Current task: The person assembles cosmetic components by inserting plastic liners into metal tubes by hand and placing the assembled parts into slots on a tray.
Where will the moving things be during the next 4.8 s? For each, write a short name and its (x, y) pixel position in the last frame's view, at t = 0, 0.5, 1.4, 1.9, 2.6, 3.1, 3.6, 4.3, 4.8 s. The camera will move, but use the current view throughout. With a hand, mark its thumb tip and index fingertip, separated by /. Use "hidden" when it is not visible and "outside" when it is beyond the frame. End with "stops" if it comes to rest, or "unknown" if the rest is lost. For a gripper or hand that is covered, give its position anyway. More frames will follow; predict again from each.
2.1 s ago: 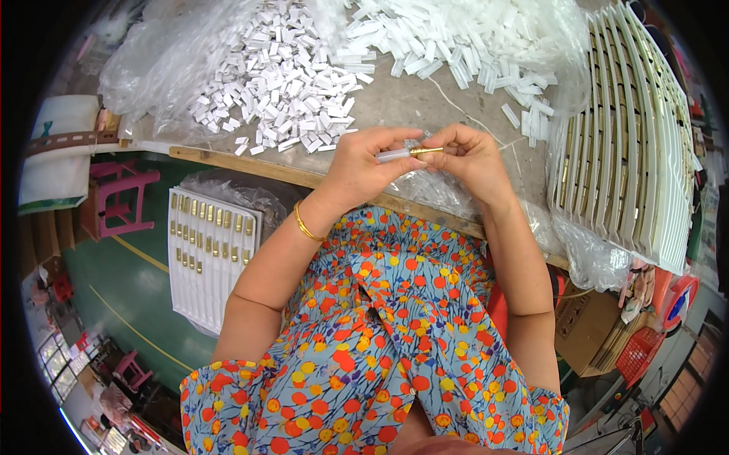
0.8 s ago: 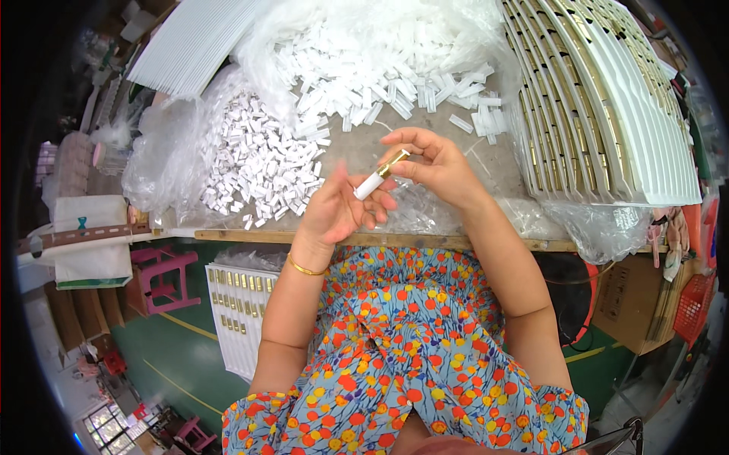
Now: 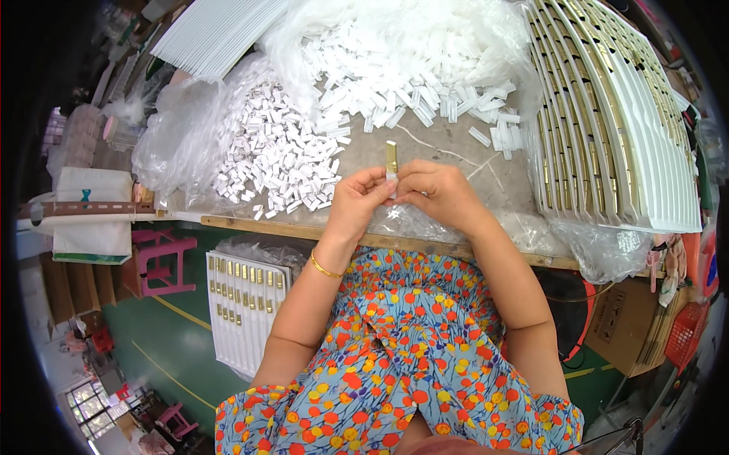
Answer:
gold tube with white plastic liner: (392, 167) (393, 170) (395, 169) (394, 170) (394, 170) (404, 177) (417, 166) (236, 216) (220, 317)
left hand: (391, 183)/(395, 172) (392, 186)/(395, 173) (391, 184)/(396, 174) (389, 185)/(396, 176) (388, 186)/(393, 177) (389, 186)/(402, 178) (402, 185)/(405, 171) (231, 231)/(233, 225) (215, 323)/(217, 323)
right hand: (400, 198)/(403, 190) (403, 201)/(404, 193) (397, 201)/(399, 197) (397, 202)/(400, 198) (400, 204)/(401, 198) (403, 179)/(402, 157) (417, 149)/(423, 149) (456, 133)/(448, 136) (468, 138)/(461, 144)

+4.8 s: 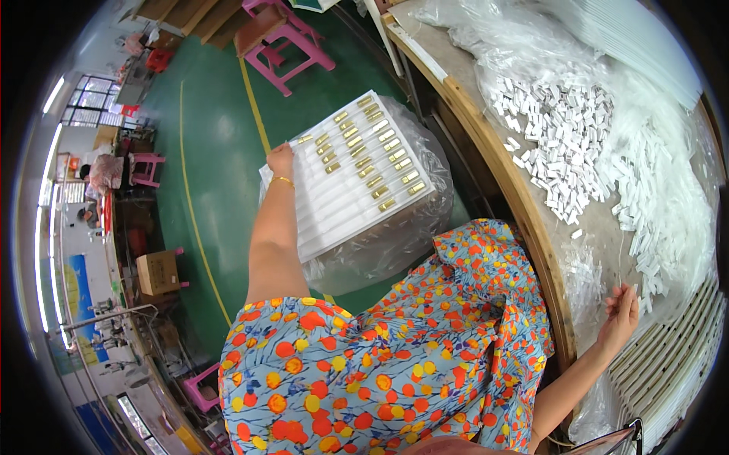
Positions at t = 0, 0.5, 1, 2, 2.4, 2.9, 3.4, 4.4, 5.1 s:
translucent white plastic liner: hidden hidden hidden (623, 213) (626, 237) (639, 241) (634, 254) (628, 255) (636, 256)
left hand: (287, 143)/(288, 144) (304, 143)/(299, 155) (302, 149)/(302, 151) (578, 181)/(588, 158) (624, 239)/(619, 248) (637, 248)/(635, 246) (632, 257)/(629, 260) (628, 262)/(629, 262) (636, 264)/(635, 265)
right hand: (632, 290)/(624, 285) (622, 288)/(614, 283) (611, 265)/(603, 264) (623, 224)/(623, 219) (620, 258)/(626, 250) (608, 295)/(607, 292) (635, 278)/(636, 271) (647, 274)/(651, 272) (642, 266)/(642, 260)

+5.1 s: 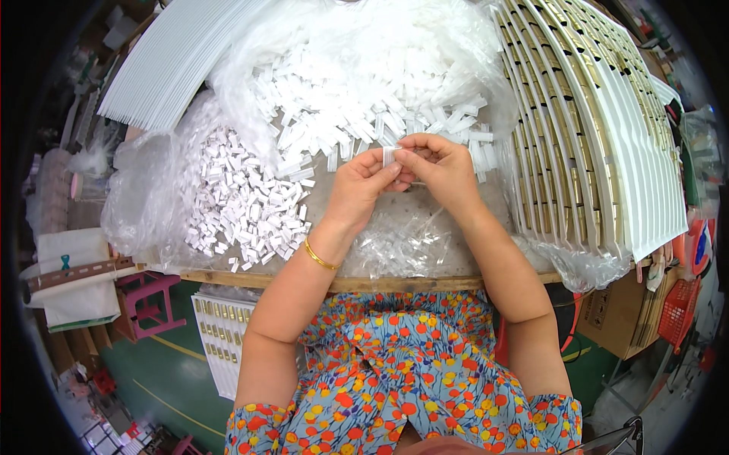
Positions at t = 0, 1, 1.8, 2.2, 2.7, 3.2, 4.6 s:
translucent white plastic liner: (388, 157) (392, 155) (387, 157) (377, 159) (367, 157) (377, 155) (383, 155)
small white plastic insert: hidden hidden hidden hidden hidden (426, 154) (372, 146)
left hand: (396, 161)/(404, 156) (392, 167)/(395, 149) (388, 155)/(396, 152) (368, 146)/(378, 144) (358, 143)/(369, 142) (378, 153)/(382, 144) (377, 156)/(377, 135)
right hand: (401, 154)/(401, 145) (403, 156)/(403, 150) (399, 161)/(394, 151) (392, 170)/(389, 162) (446, 145)/(447, 141) (428, 163)/(428, 148) (393, 174)/(387, 147)

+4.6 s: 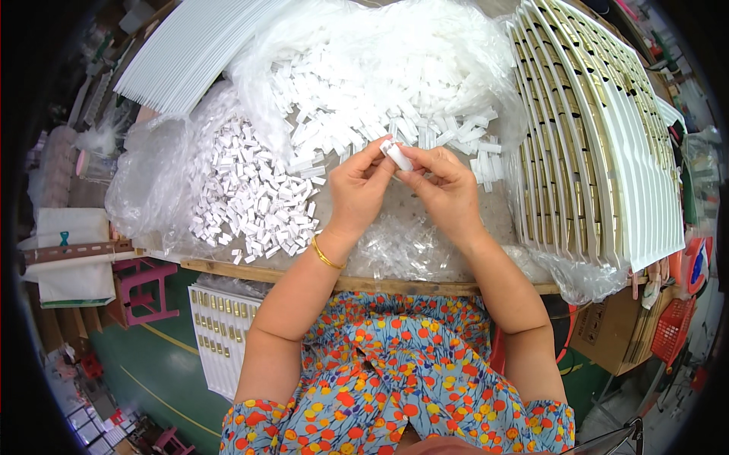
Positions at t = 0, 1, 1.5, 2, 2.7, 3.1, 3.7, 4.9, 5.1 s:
translucent white plastic liner: (398, 157) (404, 151) (400, 152) (399, 157) (394, 157) (397, 167) (394, 168) (402, 174) (399, 179)
left hand: (392, 157)/(393, 137) (396, 160)/(400, 139) (397, 158)/(400, 143) (395, 161)/(401, 152) (387, 149)/(395, 149) (395, 171)/(397, 166) (400, 181)/(399, 173) (409, 181)/(407, 170) (401, 188)/(400, 174)
right hand: (406, 175)/(403, 149) (415, 168)/(411, 146) (408, 171)/(408, 146) (407, 175)/(406, 151) (410, 169)/(407, 150) (408, 184)/(405, 161) (407, 189)/(399, 168) (419, 181)/(420, 181) (411, 188)/(407, 184)

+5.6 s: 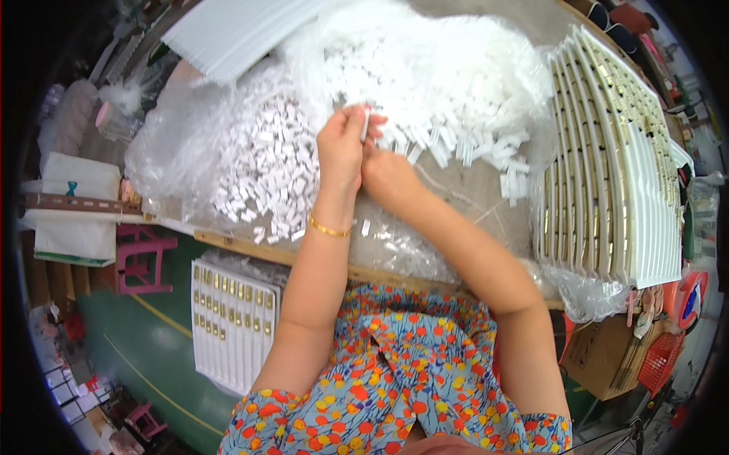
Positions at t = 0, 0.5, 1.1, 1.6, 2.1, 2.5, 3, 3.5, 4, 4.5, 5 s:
translucent white plastic liner: (366, 124) (387, 137) (397, 153) (422, 162) (421, 163) (432, 162) (424, 154) (425, 168) (439, 156) (433, 168) (424, 165)
small clear and white plastic piece: hidden (415, 168) (410, 174) (435, 162) (433, 162) (442, 162) hidden hidden hidden hidden hidden
gold metal tube: hidden hidden hidden hidden hidden hidden hidden (671, 186) (499, 176) (458, 170) (465, 165)
left hand: (360, 108)/(370, 108) (385, 115)/(400, 124) (397, 123)/(410, 137) (424, 164)/(424, 162) (424, 165)/(424, 163) (432, 163)/(434, 161) (417, 155)/(419, 154) (415, 131)/(436, 157) (435, 159)/(436, 158) (444, 175)/(444, 170) (436, 171)/(436, 166)
right hand: (365, 171)/(365, 170) (438, 178)/(436, 169) (425, 174)/(427, 170) (445, 163)/(439, 157) (443, 163)/(438, 159) (449, 160)/(440, 158) (685, 246)/(686, 234) (672, 187)/(672, 180) (500, 183)/(500, 169) (467, 176)/(463, 165) (470, 169)/(467, 156)

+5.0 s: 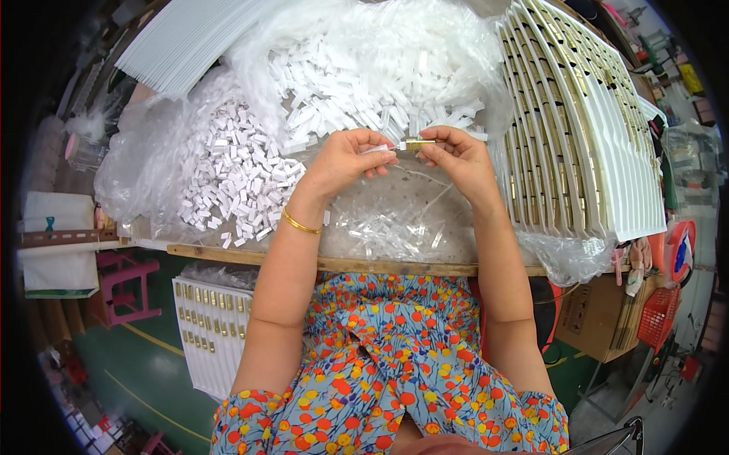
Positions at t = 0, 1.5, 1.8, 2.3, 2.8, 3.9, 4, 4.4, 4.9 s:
translucent white plastic liner: (378, 149) (386, 165) (386, 163) (387, 167) (388, 164) (389, 159) (394, 155) (396, 174) (392, 174)
gold metal tube: (420, 143) (412, 164) (411, 164) (412, 166) (414, 163) (417, 161) (420, 155) (417, 156) (407, 151)
left hand: (390, 153)/(391, 149) (401, 172)/(402, 166) (400, 169)/(403, 164) (400, 173)/(402, 167) (404, 171)/(405, 164) (396, 162)/(398, 170) (401, 161)/(403, 169) (400, 155)/(413, 166) (393, 156)/(409, 165)
right hand: (426, 147)/(422, 135) (419, 165)/(414, 158) (417, 167)/(414, 160) (418, 170)/(414, 161) (419, 165)/(416, 156) (421, 165)/(419, 156) (425, 157)/(422, 147) (422, 161)/(414, 146) (674, 167)/(598, 63)

